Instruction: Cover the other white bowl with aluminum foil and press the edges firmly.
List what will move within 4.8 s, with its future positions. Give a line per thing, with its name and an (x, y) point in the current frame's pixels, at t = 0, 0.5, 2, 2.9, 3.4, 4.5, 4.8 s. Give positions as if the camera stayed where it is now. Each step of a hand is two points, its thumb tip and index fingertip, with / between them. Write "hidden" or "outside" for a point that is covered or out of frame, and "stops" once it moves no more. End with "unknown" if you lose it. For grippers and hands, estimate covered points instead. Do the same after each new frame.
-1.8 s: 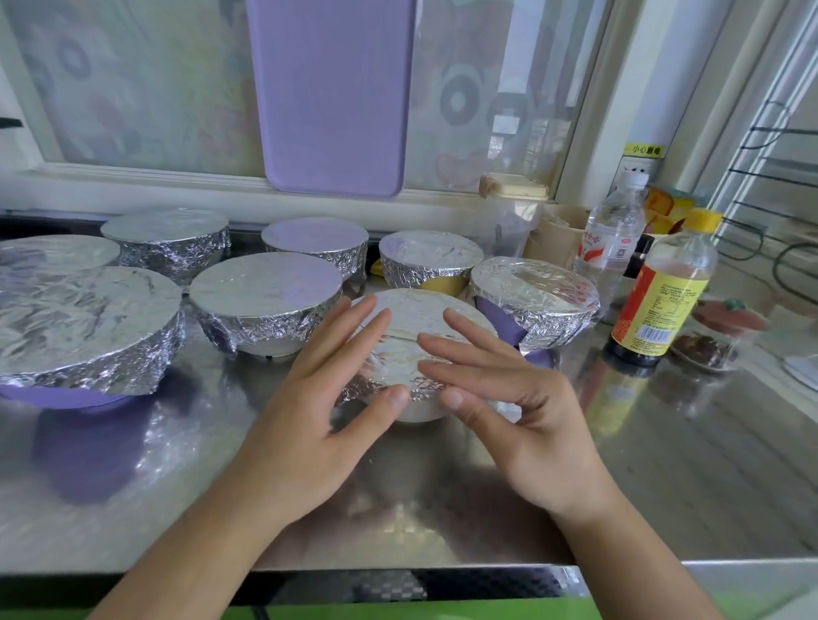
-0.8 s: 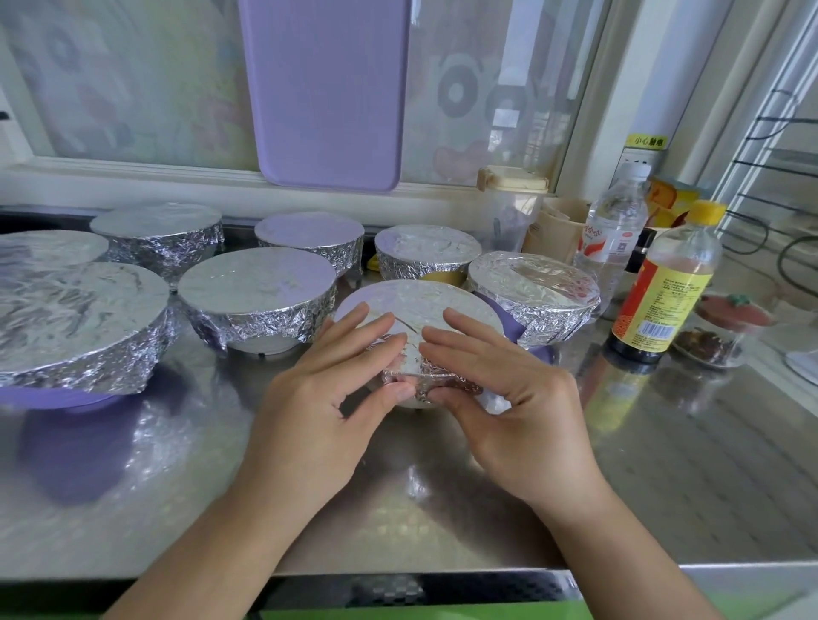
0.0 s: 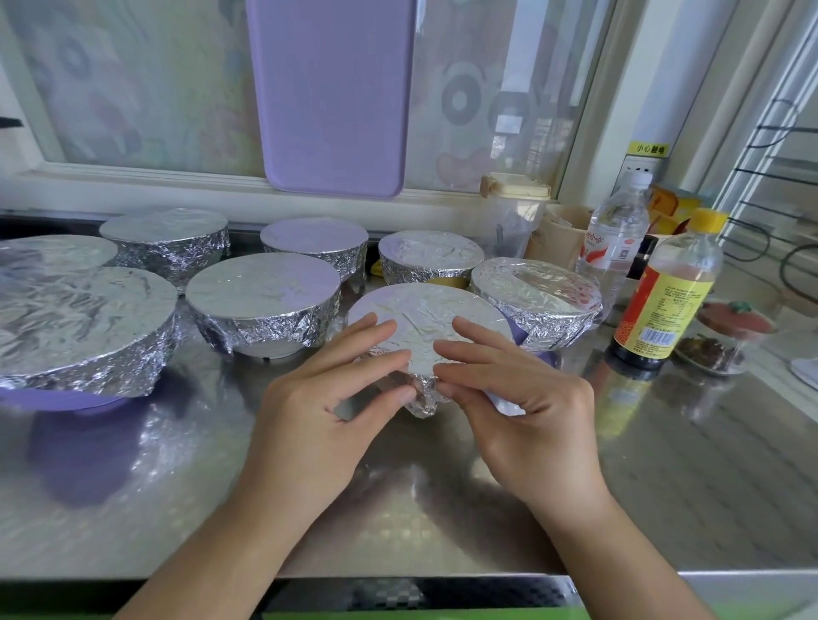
left hand: (403, 392)/(400, 355) (406, 395)/(399, 351) (406, 394)/(406, 367) (402, 393)/(403, 369) (405, 391)/(408, 371) (404, 393)/(408, 379) (401, 393)/(398, 374)
right hand: (452, 383)/(445, 372) (449, 381)/(441, 371) (436, 393)/(440, 382) (468, 397)/(508, 363) (486, 384)/(504, 405) (479, 390)/(504, 311) (468, 405)/(502, 315)

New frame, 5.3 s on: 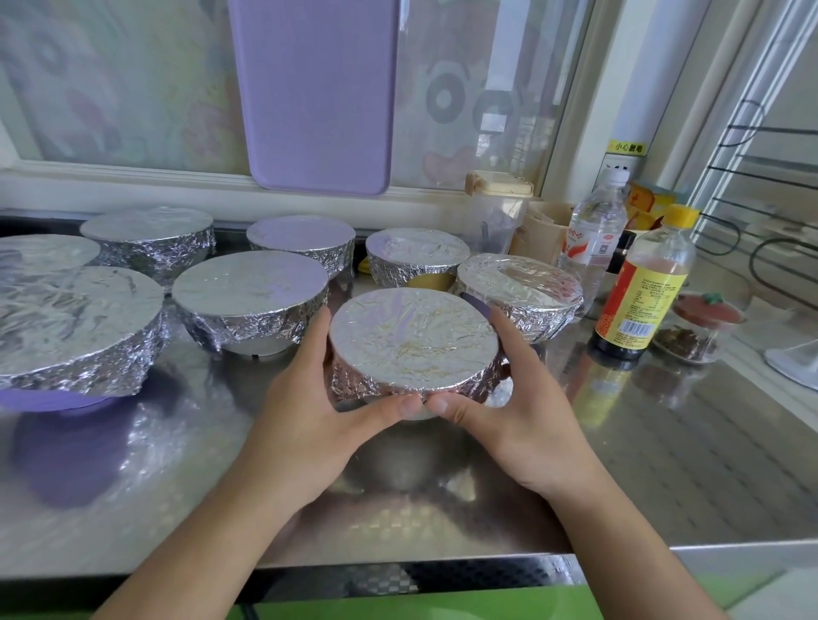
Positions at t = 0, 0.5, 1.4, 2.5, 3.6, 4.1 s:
left hand: (425, 413)/(367, 312) (415, 411)/(348, 301) (407, 408)/(340, 297) (438, 432)/(356, 299) (444, 434)/(339, 299) (429, 424)/(335, 297)
right hand: (430, 401)/(460, 314) (462, 391)/(482, 313) (482, 359)/(501, 367) (474, 359)/(476, 422) (431, 391)/(418, 429) (410, 392)/(391, 426)

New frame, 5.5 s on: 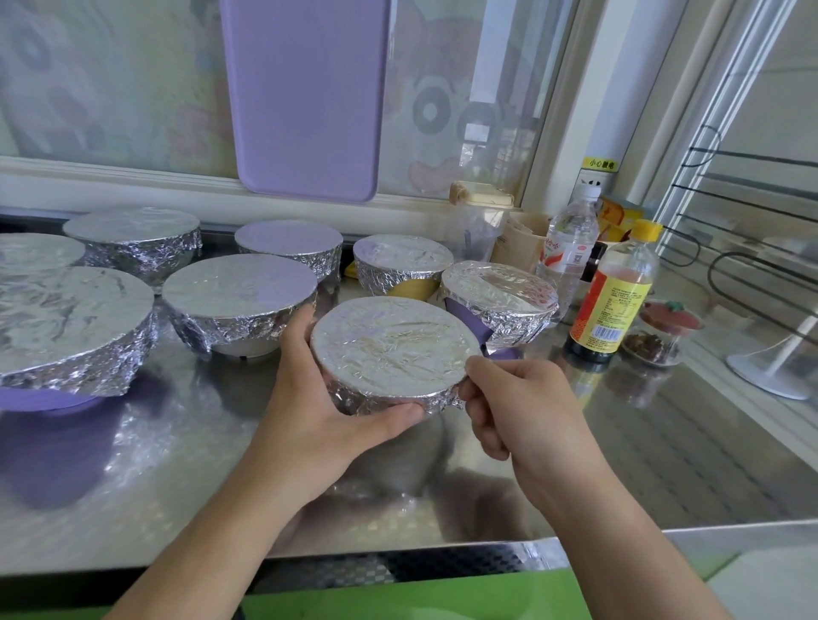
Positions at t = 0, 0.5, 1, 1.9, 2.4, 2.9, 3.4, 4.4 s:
left hand: (418, 425)/(326, 302) (425, 424)/(321, 299) (427, 428)/(323, 298) (428, 427)/(332, 304) (424, 424)/(341, 309) (421, 425)/(337, 308) (422, 422)/(341, 309) (424, 420)/(360, 319)
right hand: (471, 373)/(465, 404) (466, 365)/(468, 403) (440, 367)/(449, 421) (465, 405)/(492, 385) (442, 422)/(485, 398) (467, 423)/(480, 391) (449, 416)/(476, 390) (453, 444)/(467, 445)

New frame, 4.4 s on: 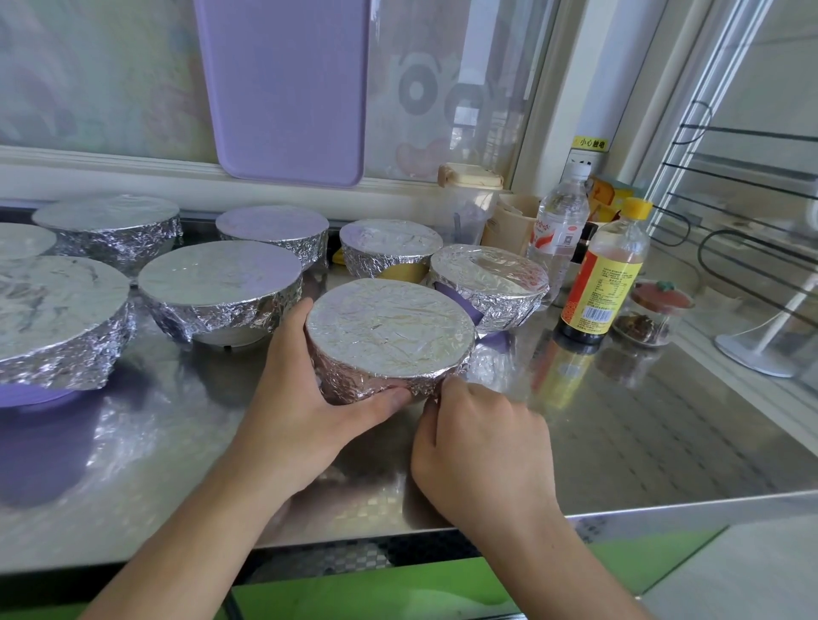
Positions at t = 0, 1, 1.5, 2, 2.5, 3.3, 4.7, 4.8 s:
left hand: (412, 405)/(344, 303) (402, 407)/(320, 290) (402, 398)/(352, 308) (398, 389)/(312, 285) (338, 383)/(333, 371) (382, 396)/(362, 399) (412, 405)/(312, 295) (445, 409)/(334, 278)
right hand: (443, 429)/(456, 429) (460, 377)/(466, 300) (436, 379)/(459, 304) (451, 364)/(465, 305) (448, 329)/(460, 277) (435, 341)/(451, 288) (449, 328)/(469, 273) (448, 330)/(469, 278)

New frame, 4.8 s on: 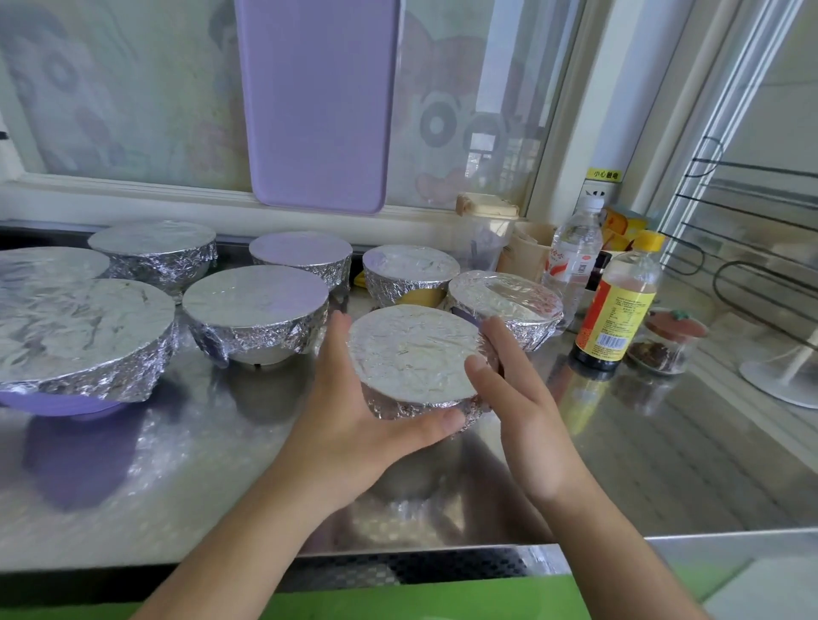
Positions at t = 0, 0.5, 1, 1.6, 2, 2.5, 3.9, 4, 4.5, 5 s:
left hand: (465, 431)/(364, 305) (446, 435)/(352, 299) (459, 447)/(362, 310) (437, 442)/(345, 313) (452, 435)/(352, 309) (466, 448)/(360, 305) (461, 445)/(387, 336) (459, 445)/(385, 336) (450, 457)/(368, 324) (447, 451)/(387, 335)
right hand: (467, 355)/(488, 306) (473, 409)/(480, 323) (455, 430)/(473, 335) (497, 352)/(499, 296) (461, 334)/(442, 325) (464, 319)/(435, 316) (486, 331)/(465, 315) (479, 331)/(465, 322) (509, 324)/(465, 319) (516, 320)/(464, 329)

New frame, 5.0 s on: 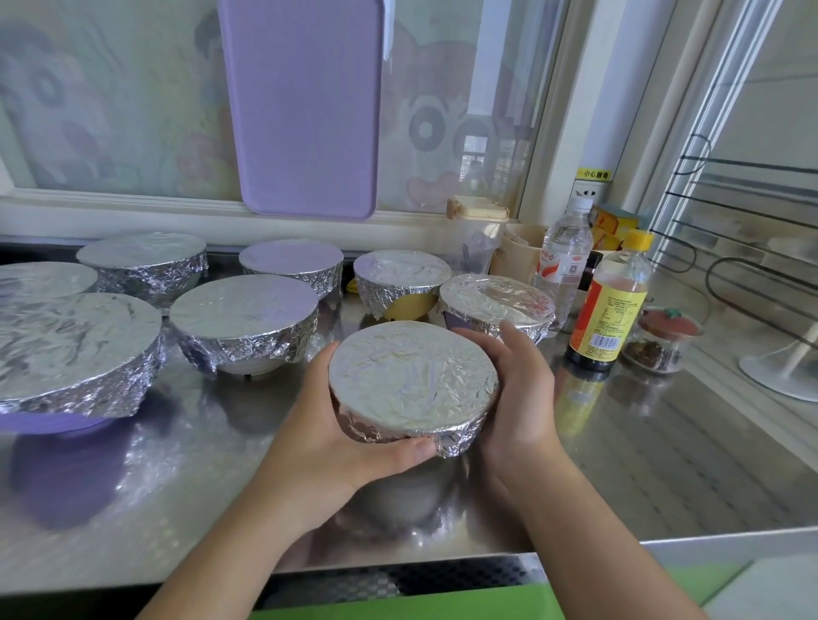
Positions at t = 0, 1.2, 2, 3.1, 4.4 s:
left hand: (434, 461)/(372, 344) (428, 461)/(342, 326) (438, 460)/(335, 328) (447, 468)/(333, 327) (451, 465)/(331, 321)
right hand: (504, 324)/(453, 335) (478, 316)/(445, 329) (481, 323)/(435, 337) (503, 329)/(454, 331) (494, 331)/(446, 332)

